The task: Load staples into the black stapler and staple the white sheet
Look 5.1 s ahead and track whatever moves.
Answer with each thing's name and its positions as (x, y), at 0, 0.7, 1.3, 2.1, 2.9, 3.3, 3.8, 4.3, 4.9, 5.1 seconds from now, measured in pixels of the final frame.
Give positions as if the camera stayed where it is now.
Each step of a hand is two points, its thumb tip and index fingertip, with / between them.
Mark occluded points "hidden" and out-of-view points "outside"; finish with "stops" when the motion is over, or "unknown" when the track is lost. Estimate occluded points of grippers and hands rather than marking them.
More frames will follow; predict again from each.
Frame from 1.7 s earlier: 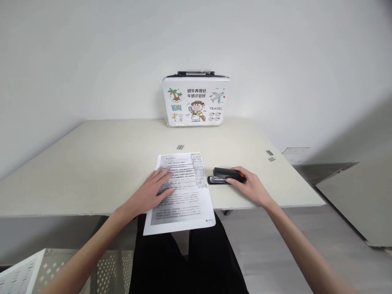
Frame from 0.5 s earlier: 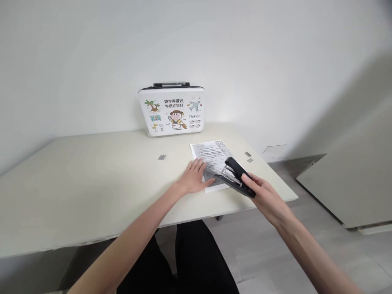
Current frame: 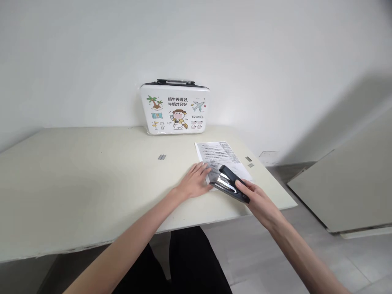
black stapler: (232, 184) (207, 177) (177, 192) (177, 194) (176, 201) (162, 207) (162, 206) (176, 201) (172, 194) (164, 186)
left hand: (215, 185)/(214, 168) (211, 187)/(212, 174) (148, 189)/(150, 198) (142, 191)/(144, 199) (133, 191)/(142, 192) (132, 193)/(142, 191) (134, 196)/(139, 192) (141, 197)/(147, 189) (149, 205)/(155, 202) (143, 203)/(145, 190)
right hand: (235, 180)/(228, 178) (210, 174)/(208, 173) (181, 194)/(180, 187) (193, 189)/(187, 188) (182, 208)/(183, 199) (176, 215)/(154, 219) (179, 212)/(156, 221) (194, 208)/(181, 206) (178, 200)/(178, 191) (165, 192)/(171, 184)

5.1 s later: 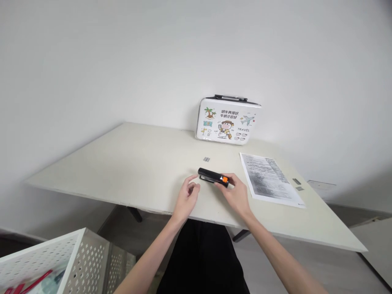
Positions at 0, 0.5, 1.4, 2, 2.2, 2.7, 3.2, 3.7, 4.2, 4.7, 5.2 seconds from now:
black stapler: (213, 177) (185, 158) (187, 154) stops
white printed sheet: (269, 179) (269, 179) (269, 179) (269, 179) (269, 179) (269, 179) (269, 179) (269, 179) (269, 179) (250, 190) (221, 205)
silver staple strip: hidden hidden (185, 188) (279, 183) (289, 188) (303, 185) (303, 187) (303, 189) stops
left hand: (201, 184)/(199, 176) (200, 185)/(201, 184) (181, 177)/(188, 177) (183, 178)/(187, 176) (184, 177)/(187, 175) (200, 173)/(198, 176) (195, 170)/(193, 173) (193, 172)/(192, 175) (192, 174)/(193, 178) (191, 175)/(193, 179) (186, 173)/(188, 176)
right hand: (217, 182)/(220, 177) (189, 163)/(192, 159) (188, 194)/(183, 186) (279, 190)/(279, 188) (286, 190)/(289, 189) (306, 185)/(307, 185) (303, 187)/(306, 187) (303, 191)/(305, 192) (292, 196)/(294, 191) (268, 215)/(265, 194) (245, 229)/(236, 202)

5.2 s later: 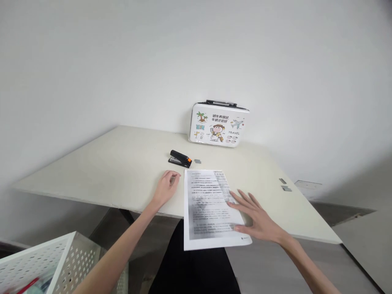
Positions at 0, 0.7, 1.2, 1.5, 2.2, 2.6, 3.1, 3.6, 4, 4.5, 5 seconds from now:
black stapler: (180, 159) (180, 159) (180, 159) (180, 159) (179, 157) (181, 155) (241, 192) (250, 191) stops
white printed sheet: (211, 206) (192, 202) (189, 193) (188, 194) (190, 196) (190, 197) (188, 192) (186, 189) (189, 189) stops
left hand: (178, 176)/(181, 178) (185, 175)/(184, 170) (179, 170)/(179, 163) (171, 173)/(172, 165) (171, 176)/(171, 167) (171, 176)/(171, 168) (171, 174)/(171, 166) (174, 170)/(172, 164) (196, 177)/(197, 174) (237, 191)/(234, 189) (213, 177)/(213, 172)
right hand: (234, 228)/(226, 203) (215, 215)/(208, 200) (210, 204)/(204, 192) (210, 198)/(204, 185) (184, 158)/(185, 149) (183, 156)/(183, 152) (244, 193)/(242, 183) (265, 186)/(257, 185) (266, 185)/(259, 181) (265, 184)/(256, 181) (263, 186)/(254, 184)

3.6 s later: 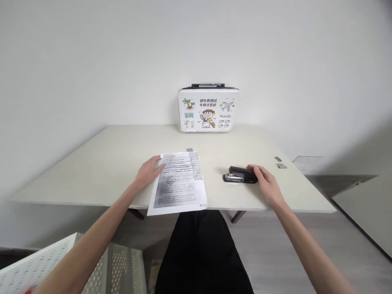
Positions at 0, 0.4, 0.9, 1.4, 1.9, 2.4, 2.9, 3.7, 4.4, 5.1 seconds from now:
silver staple strip: (189, 149) (189, 149) (189, 149) (189, 149) (188, 150) (188, 151) (182, 172) (177, 170) (172, 167) (188, 162)
silver staple strip: (190, 151) (190, 151) (190, 151) (190, 151) (189, 152) (188, 152) (184, 173) stops
left hand: (163, 164)/(162, 158) (184, 169)/(186, 165) (227, 176)/(224, 175) (202, 166)/(203, 160) (190, 149)/(192, 145) (190, 153)/(192, 149) (186, 175)/(187, 167) (178, 171)/(178, 170) (175, 168)/(173, 168) (188, 158)/(190, 164)

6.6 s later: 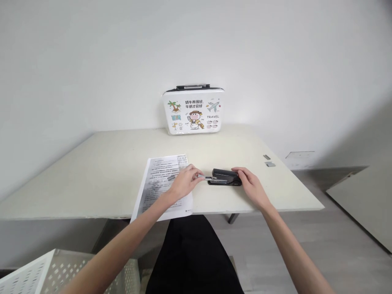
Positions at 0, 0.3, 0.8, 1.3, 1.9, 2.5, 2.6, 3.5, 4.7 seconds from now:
left hand: (205, 177)/(204, 178) (205, 178)/(205, 178) (203, 177)/(204, 176) (202, 176)/(204, 176) (202, 175)/(203, 176) (199, 177)/(202, 177) (200, 178)/(203, 178) (215, 184)/(212, 183) (199, 174)/(197, 172)

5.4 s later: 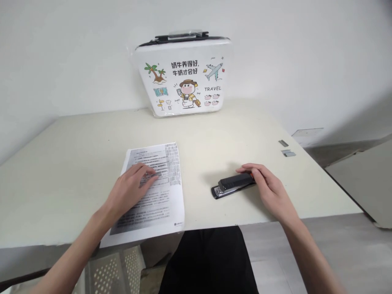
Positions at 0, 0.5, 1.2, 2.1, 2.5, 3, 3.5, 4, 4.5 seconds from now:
black stapler: (233, 185) (234, 186) (233, 187) (232, 186) (238, 185) (230, 186) (229, 187) (223, 188) (221, 189)
white printed sheet: (148, 191) (148, 191) (148, 191) (177, 207) (194, 205) (196, 205) (195, 201) stops
silver staple strip: hidden (155, 177) (158, 142) stops
left hand: (158, 175)/(154, 175) (152, 182)/(151, 177) (162, 150)/(162, 146) (178, 251)/(217, 228) (219, 260)/(239, 237) (225, 211)/(219, 174) (226, 201)/(223, 170) stops
right hand: (253, 170)/(242, 170) (251, 172)/(240, 173) (250, 171)/(239, 170) (248, 170)/(238, 172) (249, 171)/(242, 174) (219, 162)/(217, 173) (216, 163)/(214, 173) (214, 167)/(209, 173) (211, 168)/(211, 176)

